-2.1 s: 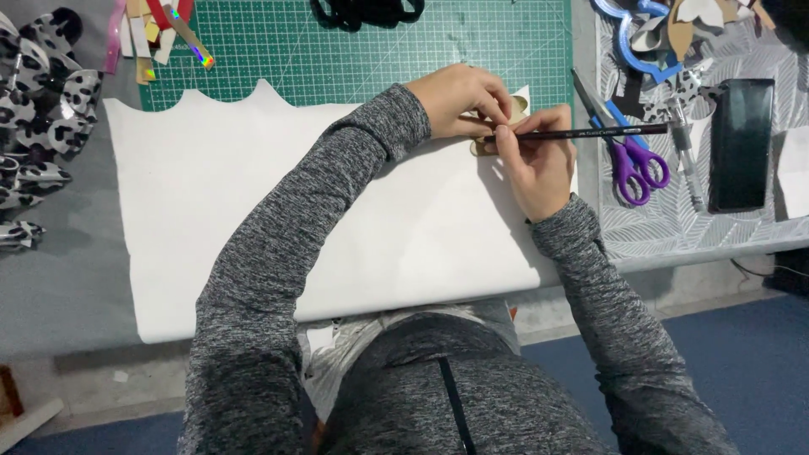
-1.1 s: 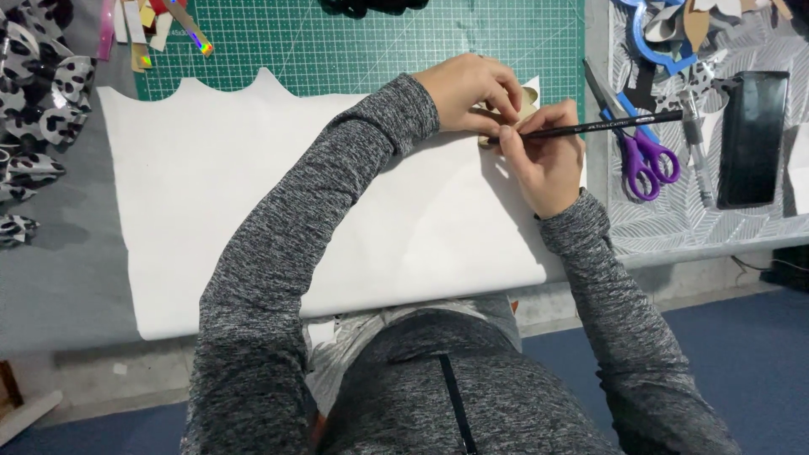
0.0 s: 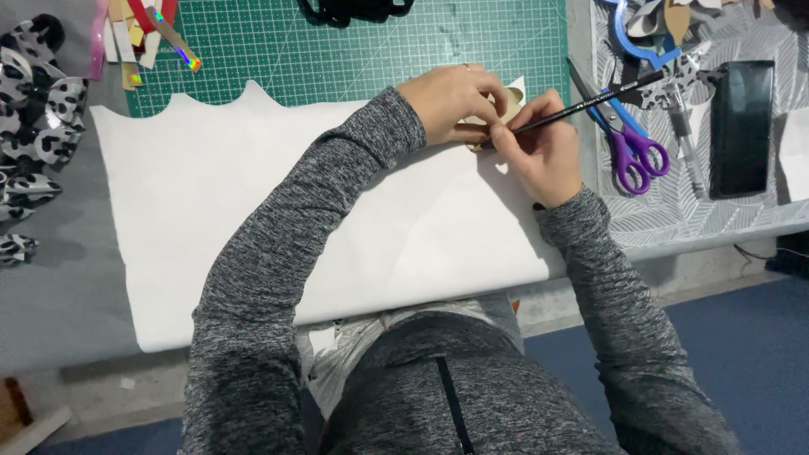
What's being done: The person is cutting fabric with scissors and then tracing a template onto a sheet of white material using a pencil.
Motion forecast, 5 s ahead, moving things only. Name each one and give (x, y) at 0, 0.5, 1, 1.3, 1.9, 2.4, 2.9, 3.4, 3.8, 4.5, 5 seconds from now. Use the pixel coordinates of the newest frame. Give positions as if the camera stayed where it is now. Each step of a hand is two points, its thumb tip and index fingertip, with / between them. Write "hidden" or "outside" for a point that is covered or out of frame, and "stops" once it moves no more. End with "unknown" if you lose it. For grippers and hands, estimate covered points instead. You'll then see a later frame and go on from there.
black pencil: (573, 110) (583, 97) (600, 94) (615, 96) (623, 207) (613, 203) (619, 218) (521, 187) (497, 192) (500, 154) (500, 152)
beige scalloped cardboard template: (497, 119) (497, 121) (499, 121) (499, 122) (495, 126) (494, 109) (420, 129) (427, 135) stops
left hand: (486, 141)/(490, 126) (484, 145)/(496, 131) (492, 151)/(502, 140) (488, 152)/(498, 143) (483, 149)/(476, 91) (473, 125)/(469, 80) (413, 118)/(396, 116) (425, 130)/(400, 108) (426, 133)/(399, 97) (417, 123)/(391, 84) (419, 128)/(393, 89)
right hand: (498, 128)/(522, 122) (510, 125)/(533, 117) (527, 124)/(552, 117) (538, 126)/(564, 118) (561, 192)/(586, 188) (545, 194)/(571, 189) (565, 188)/(573, 174) (501, 161)/(487, 142) (469, 177)/(457, 156) (457, 157)/(458, 120) (459, 161)/(460, 113)

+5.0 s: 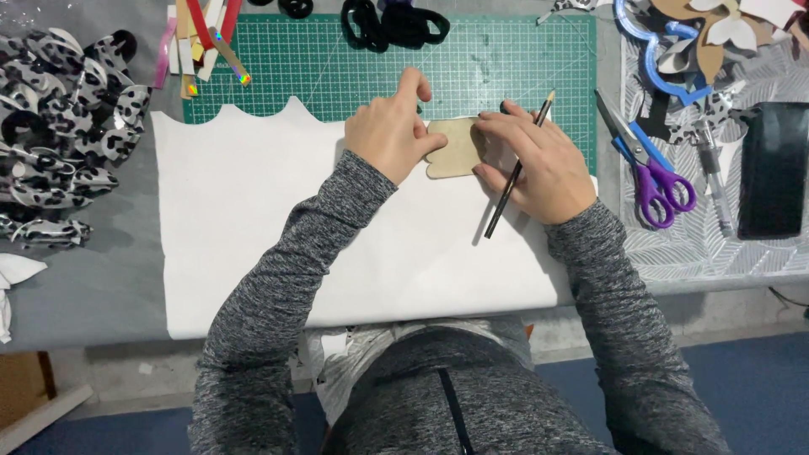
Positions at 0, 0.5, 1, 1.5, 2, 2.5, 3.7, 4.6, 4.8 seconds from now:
left hand: (443, 139)/(422, 101) (443, 141)/(422, 98) (443, 140)/(422, 101) (446, 147)/(428, 111) (440, 179)/(448, 146) (446, 184)/(424, 128) (444, 179)/(422, 125) (452, 185)/(454, 140) (455, 191)/(454, 138)

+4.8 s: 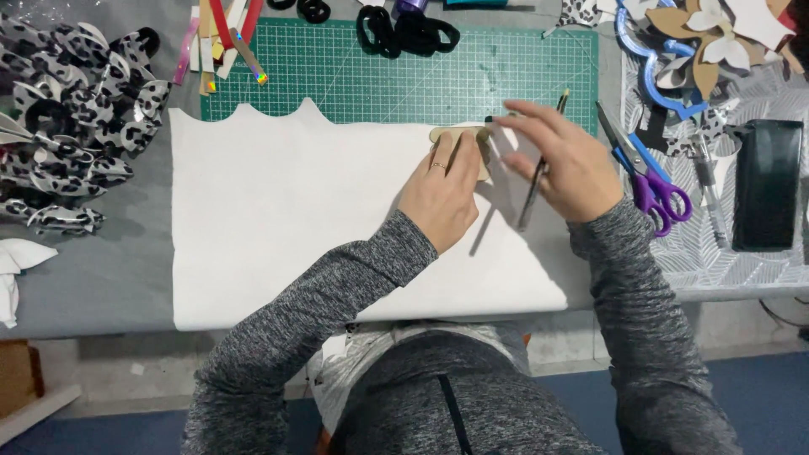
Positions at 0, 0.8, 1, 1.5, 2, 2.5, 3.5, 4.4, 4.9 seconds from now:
black pencil: (545, 159) (574, 78) (572, 79) (559, 87) (556, 95) (565, 99) (573, 103) (569, 111) (624, 94)
left hand: (467, 193)/(469, 141) (462, 199)/(470, 145) (458, 183)/(470, 142) (458, 167)/(471, 141) stops
right hand: (498, 172)/(500, 126) (516, 96)/(539, 87) (515, 96)/(536, 89) (502, 102)/(524, 93) (498, 107)/(521, 99) (504, 109)/(528, 103) (512, 107)/(535, 104) (509, 117)/(532, 111) (558, 98)/(577, 95)

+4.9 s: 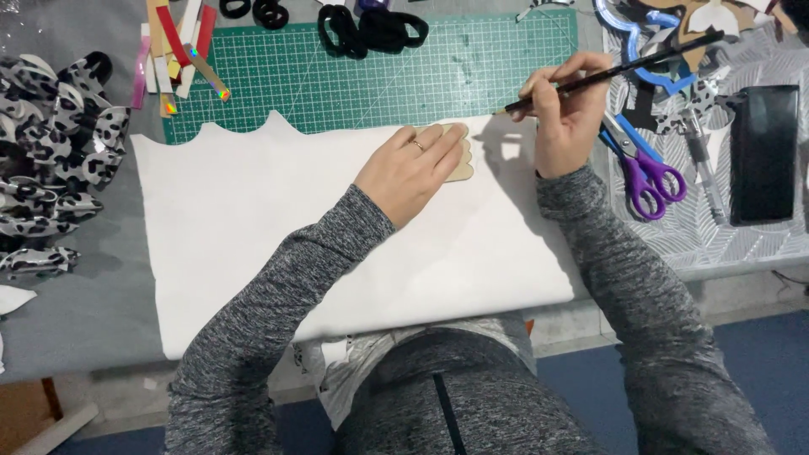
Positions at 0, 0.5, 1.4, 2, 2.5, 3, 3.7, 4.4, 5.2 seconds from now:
black pencil: (608, 73) (566, 112) (563, 118) (569, 115) (564, 123) (565, 120) (599, 108) (565, 140) (571, 139)
left hand: (439, 164)/(454, 138) (437, 166)/(456, 136) (437, 166)/(459, 139) (438, 167)/(459, 138) (442, 168)/(462, 145) (441, 167)/(462, 144) (445, 167)/(464, 146) (447, 170)/(466, 157) (445, 169)/(467, 158)
right hand: (538, 84)/(559, 78) (491, 122)/(514, 117) (490, 124)/(511, 123) (490, 128)/(513, 126) (492, 129)/(515, 128) (492, 130)/(513, 131) (524, 111)/(545, 103) (492, 142)/(515, 140) (496, 144)/(518, 143)

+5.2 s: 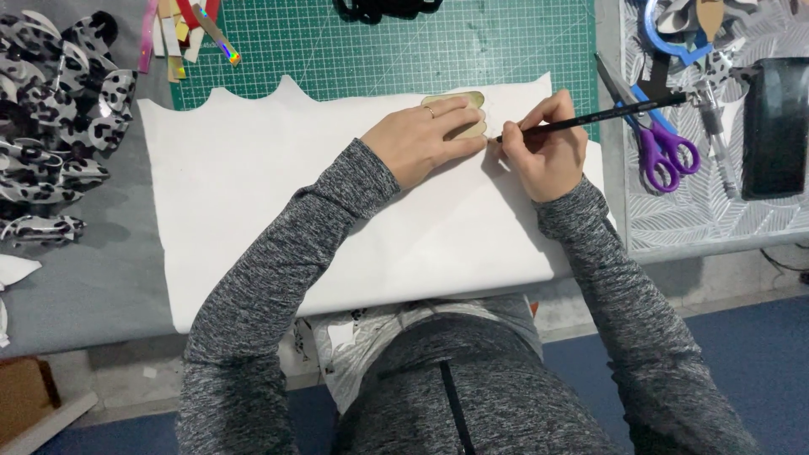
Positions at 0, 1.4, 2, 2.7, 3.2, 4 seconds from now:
black pencil: (587, 119) (607, 156) (540, 119) (542, 116) (561, 93) (617, 67)
left hand: (456, 148)/(478, 137) (459, 143)/(481, 138) (455, 147)/(481, 132) (456, 149)/(480, 133) (463, 148)/(478, 136) (464, 170)/(468, 141)
right hand: (509, 123)/(531, 123) (520, 140)/(587, 91) (481, 135)/(505, 121) (485, 128)/(508, 121) (505, 114)/(530, 107) (560, 75)/(569, 61)

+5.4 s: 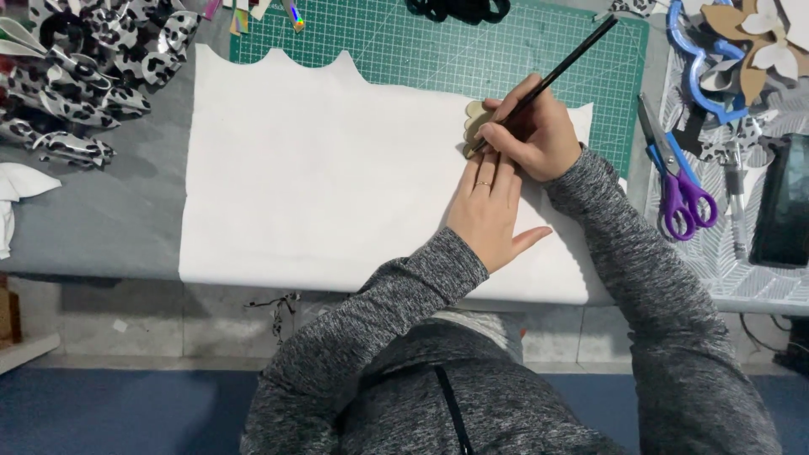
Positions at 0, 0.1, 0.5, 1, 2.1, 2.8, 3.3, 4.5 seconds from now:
black pencil: (542, 86) (543, 85) (547, 86) (552, 84) (556, 77) (555, 77) (564, 74) (557, 63)
left hand: (547, 230)/(505, 164) (547, 231)/(505, 163) (547, 232)/(506, 160) (547, 229)/(506, 159) (545, 227)/(508, 161) (543, 226)/(508, 159) (542, 226)/(507, 163) (544, 202)/(497, 136)
right hand: (487, 128)/(504, 111) (487, 128)/(505, 110) (487, 124)/(505, 109) (495, 115)/(513, 103) (494, 105)/(514, 91) (490, 103)/(512, 90) (499, 93)/(520, 83) (495, 85)/(514, 76)

